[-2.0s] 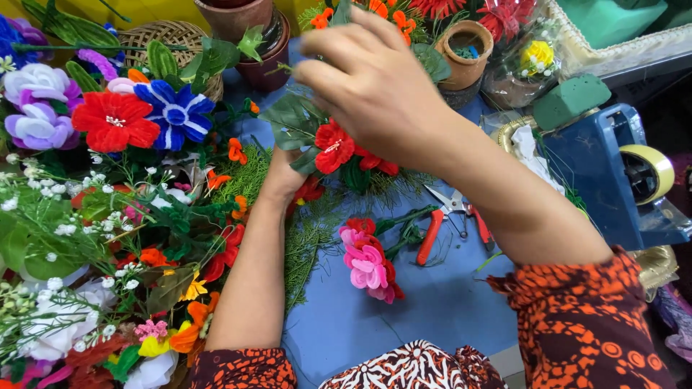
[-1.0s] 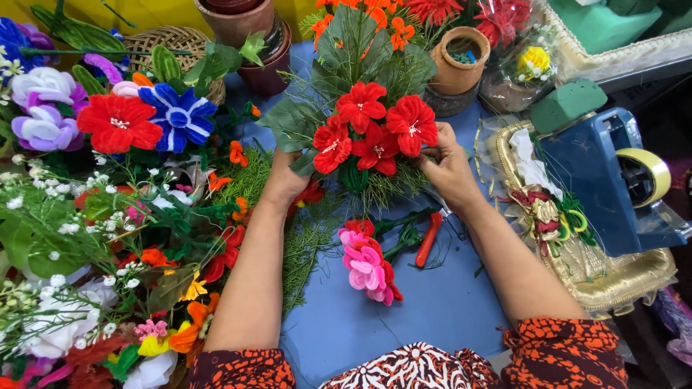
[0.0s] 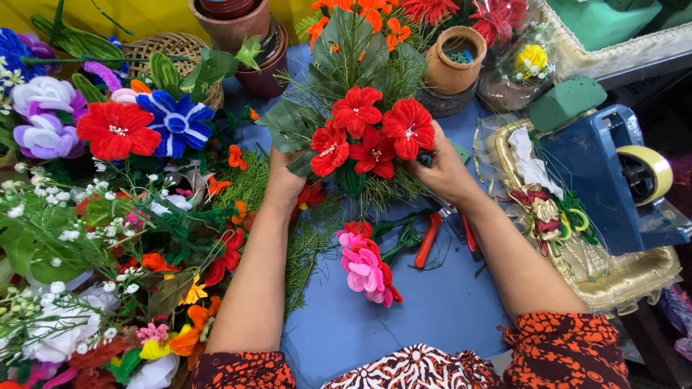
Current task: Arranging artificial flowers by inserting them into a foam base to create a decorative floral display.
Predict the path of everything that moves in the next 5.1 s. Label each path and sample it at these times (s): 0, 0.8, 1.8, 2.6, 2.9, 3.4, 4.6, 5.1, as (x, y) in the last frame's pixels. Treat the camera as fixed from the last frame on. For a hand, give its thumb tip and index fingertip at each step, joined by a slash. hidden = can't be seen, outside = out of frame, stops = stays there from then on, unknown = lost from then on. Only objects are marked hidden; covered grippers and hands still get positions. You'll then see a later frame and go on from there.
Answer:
broad dark green leaf: (289, 125) (287, 123) (286, 138) (293, 111) stops
left hand: (328, 145)/(323, 127) (302, 144)/(297, 137) (319, 159)/(319, 142) (328, 146)/(325, 136) (327, 148)/(325, 137) (316, 147)/(322, 141) (326, 149)/(318, 138) (327, 153)/(318, 144)

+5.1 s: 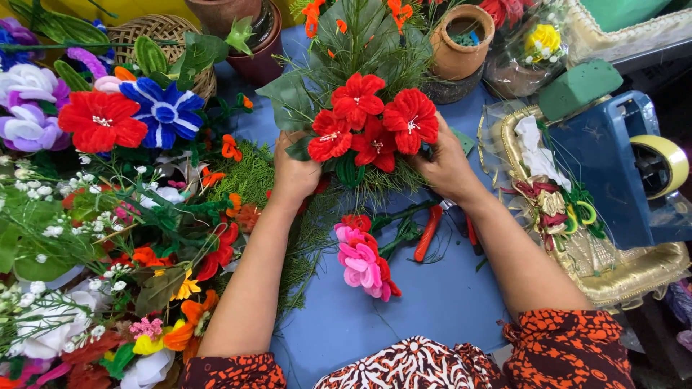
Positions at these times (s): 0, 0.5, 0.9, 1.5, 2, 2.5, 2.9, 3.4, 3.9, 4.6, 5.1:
left hand: (322, 144)/(313, 135) (329, 144)/(325, 135) (321, 144)/(318, 137) (319, 144)/(314, 141) (316, 147)/(314, 142) (323, 149)/(316, 139) (324, 142)/(319, 136) (320, 145)/(316, 136) (322, 144)/(316, 138) (306, 121)/(308, 119) (300, 123)/(300, 122)
right hand: (400, 146)/(397, 119) (400, 146)/(398, 118) (400, 145)/(398, 119) (403, 146)/(402, 118) (413, 82)/(416, 64) (428, 109)/(428, 107) (425, 113)/(424, 112) (431, 115)/(431, 119) (436, 115)/(435, 125) (423, 124)/(424, 123) (419, 127)/(423, 123)

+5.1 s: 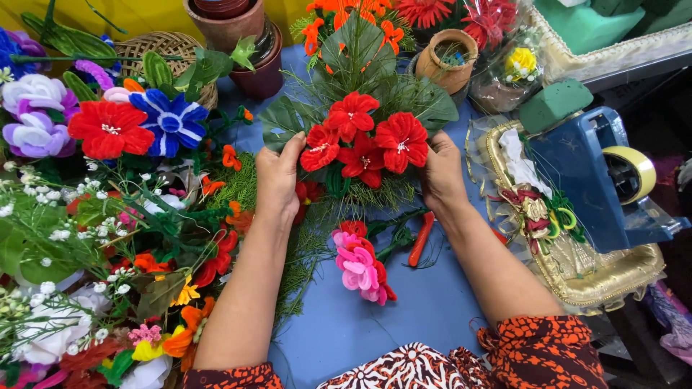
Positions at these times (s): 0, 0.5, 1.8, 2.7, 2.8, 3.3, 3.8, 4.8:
red lily with yellow center: (307, 194) (307, 194) (307, 194) (270, 223) (263, 226) (259, 324) (358, 308) (337, 356)
broad dark green leaf: (285, 121) (284, 120) (268, 174) stops
left hand: (299, 134)/(299, 134) (297, 132)/(298, 135) (274, 143)/(279, 156) (265, 224)/(267, 210) (254, 231)/(256, 213) (264, 343)/(242, 302) (385, 335)/(352, 320) (330, 215)/(334, 218)
right hand: (411, 139)/(415, 135) (412, 133)/(413, 134) (458, 117)/(455, 114) (492, 161)/(499, 146) (486, 166)/(488, 154) (473, 180)/(474, 168) (422, 213)/(419, 205) (410, 185)/(409, 183)

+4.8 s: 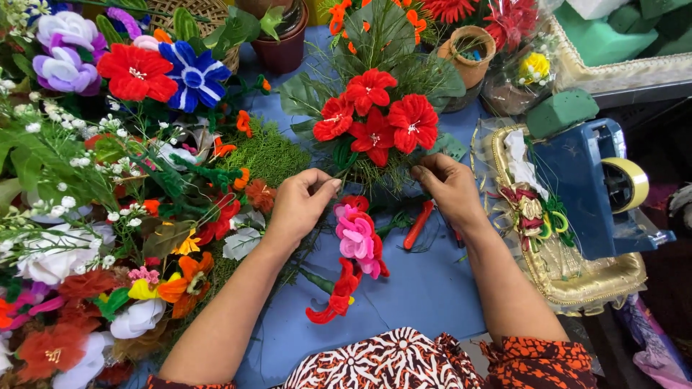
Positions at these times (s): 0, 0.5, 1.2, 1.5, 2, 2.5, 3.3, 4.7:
left hand: (337, 185)/(339, 189) (308, 165)/(312, 168) (328, 164)/(330, 155) (327, 169)/(327, 166) (337, 186)/(329, 172) (349, 186)/(329, 165) (311, 167)/(317, 147) (278, 31)/(261, 41)
right hand: (416, 167)/(415, 166) (445, 147)/(437, 145) (432, 132)/(414, 127) (432, 138)/(410, 132) (430, 158)/(425, 146) (414, 187)/(412, 157) (388, 187)/(411, 140) (388, 185)/(419, 135)

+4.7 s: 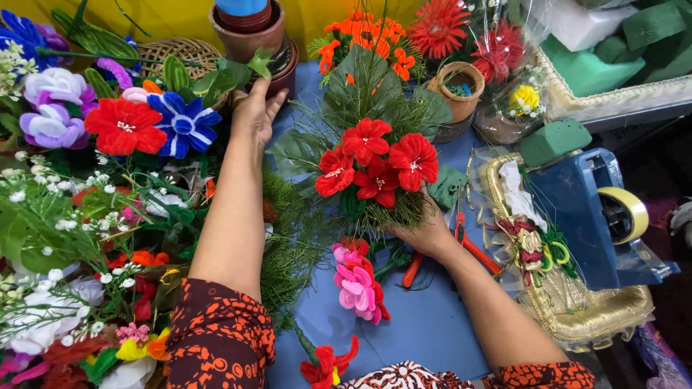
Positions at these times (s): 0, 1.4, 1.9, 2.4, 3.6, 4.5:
light blue plastic cup: (242, 6) (242, 6) (242, 6) (265, 2) hidden (174, 40)
left hand: (268, 73)/(252, 80) (260, 67)/(258, 69) (295, 92)/(287, 106) (287, 22)/outside unknown
right hand: (384, 221)/(412, 169) (384, 224)/(405, 176) (382, 222)/(404, 174) (386, 225)/(408, 175) (387, 219)/(404, 178) (386, 224)/(402, 186)

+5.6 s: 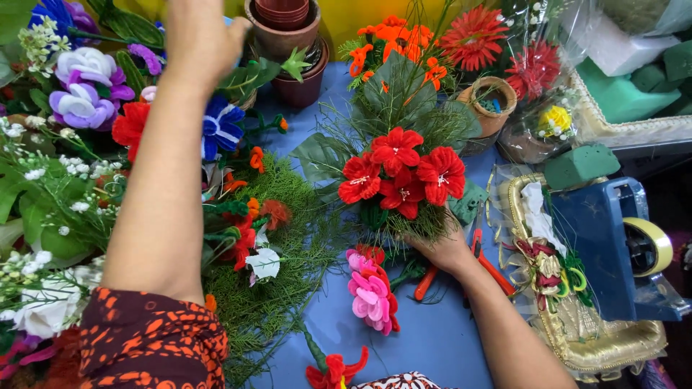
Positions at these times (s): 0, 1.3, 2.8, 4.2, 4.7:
red flower arrangement with green leaves: (399, 160) (399, 162) (400, 162) (357, 162) (347, 159)
light blue plastic cup: (225, 24) (208, 45) stops
left hand: (259, 25)/outside (278, 44)/(268, 33) (336, 205)/(331, 197) (338, 239)/(309, 216) (343, 244)/(306, 226)
right hand: (402, 234)/(420, 198) (402, 233)/(418, 200) (405, 237)/(440, 183) (385, 232)/(397, 180) (440, 198)/(445, 169)

